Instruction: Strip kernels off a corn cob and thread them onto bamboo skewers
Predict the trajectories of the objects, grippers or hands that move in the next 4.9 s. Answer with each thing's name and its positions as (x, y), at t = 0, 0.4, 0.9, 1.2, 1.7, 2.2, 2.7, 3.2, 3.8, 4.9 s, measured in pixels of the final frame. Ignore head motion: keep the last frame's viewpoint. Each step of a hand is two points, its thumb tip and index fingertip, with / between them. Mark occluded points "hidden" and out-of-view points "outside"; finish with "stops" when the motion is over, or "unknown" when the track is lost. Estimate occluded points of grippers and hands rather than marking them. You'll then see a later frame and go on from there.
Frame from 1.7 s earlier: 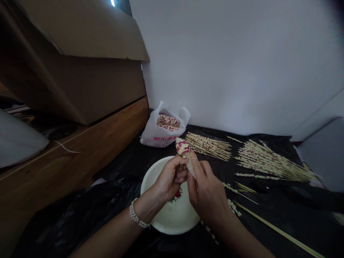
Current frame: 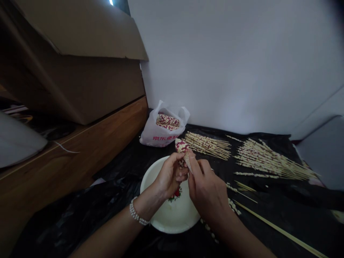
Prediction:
left hand: (185, 156)/(185, 161) (185, 161)/(183, 162) (181, 156)/(180, 159) (184, 156)/(182, 159) (183, 155)/(182, 158) (181, 151)/(181, 156) (183, 155)/(183, 158) (184, 162)/(182, 164) (182, 151)/(182, 156) (183, 165)/(181, 160)

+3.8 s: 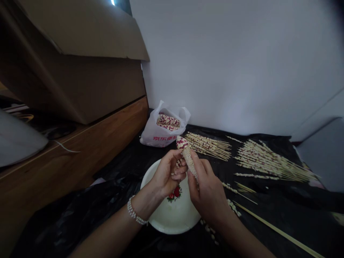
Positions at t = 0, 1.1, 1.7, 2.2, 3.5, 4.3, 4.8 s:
left hand: (182, 151)/(183, 156) (183, 165)/(181, 160) (182, 152)/(183, 156) (182, 151)/(185, 157) (183, 154)/(184, 158) (184, 160)/(182, 160) (184, 159)/(183, 160)

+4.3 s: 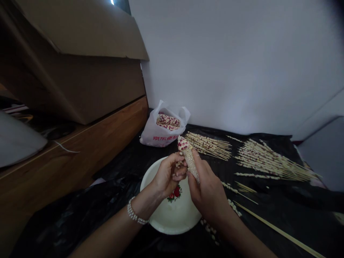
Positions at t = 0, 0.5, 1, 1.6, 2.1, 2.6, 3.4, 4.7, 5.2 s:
left hand: (184, 160)/(182, 160) (184, 159)/(182, 160) (180, 152)/(182, 153) (182, 161)/(179, 160) (182, 157)/(182, 157) (182, 153)/(181, 157) (183, 160)/(181, 160) (183, 163)/(180, 162) (182, 153)/(181, 157)
right hand: (191, 173)/(192, 150) (191, 173)/(191, 150) (190, 173)/(192, 151) (188, 174)/(189, 151) (190, 173)/(190, 151) (190, 172)/(189, 151) (190, 172)/(189, 151) (191, 171)/(186, 155) (190, 172)/(189, 151)

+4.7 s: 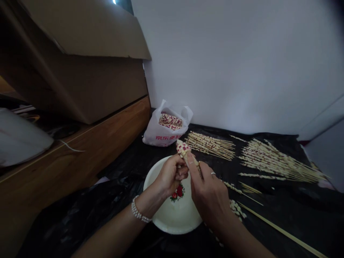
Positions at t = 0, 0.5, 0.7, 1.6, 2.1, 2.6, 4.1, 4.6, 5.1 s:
left hand: (187, 162)/(183, 162) (186, 153)/(184, 157) (185, 151)/(186, 153) (186, 163)/(185, 161) (184, 151)/(185, 156) (185, 156)/(185, 158) (185, 151)/(191, 154) stops

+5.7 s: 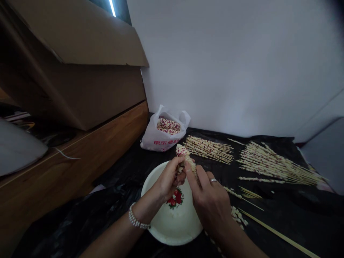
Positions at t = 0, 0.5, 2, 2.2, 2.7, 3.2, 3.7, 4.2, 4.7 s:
red and white corn cob: (187, 159) (185, 157) (191, 156) (191, 160) (199, 161) (195, 161) (194, 160) (195, 162) (193, 160)
handful of corn kernels: (180, 169) (179, 168) (183, 164) (184, 167) (187, 168) (184, 166) (183, 168) (186, 169) hidden
left hand: (185, 158)/(186, 168) (183, 154)/(189, 163) (190, 155)/(190, 160) (190, 156)/(189, 162) (195, 160)/(192, 166) (192, 158)/(189, 166) (191, 165)/(187, 167) (194, 159)/(190, 167) (196, 154)/(192, 165)
right hand: (195, 178)/(188, 163) (194, 177)/(190, 162) (199, 174)/(192, 160) (197, 175)/(195, 157) (201, 175)/(200, 154) (198, 177)/(198, 155) (197, 175)/(197, 155) (198, 176)/(197, 156) (197, 175)/(196, 158)

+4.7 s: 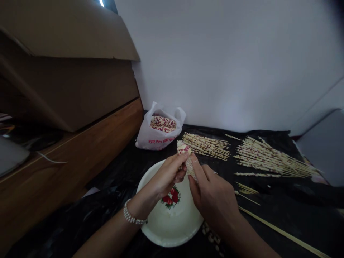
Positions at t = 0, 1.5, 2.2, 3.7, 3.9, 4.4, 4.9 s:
left hand: (191, 153)/(187, 165) (185, 157)/(185, 165) (183, 157)/(182, 165) (185, 154)/(183, 166) (188, 153)/(185, 167) (184, 161)/(181, 169) (188, 166)/(185, 168)

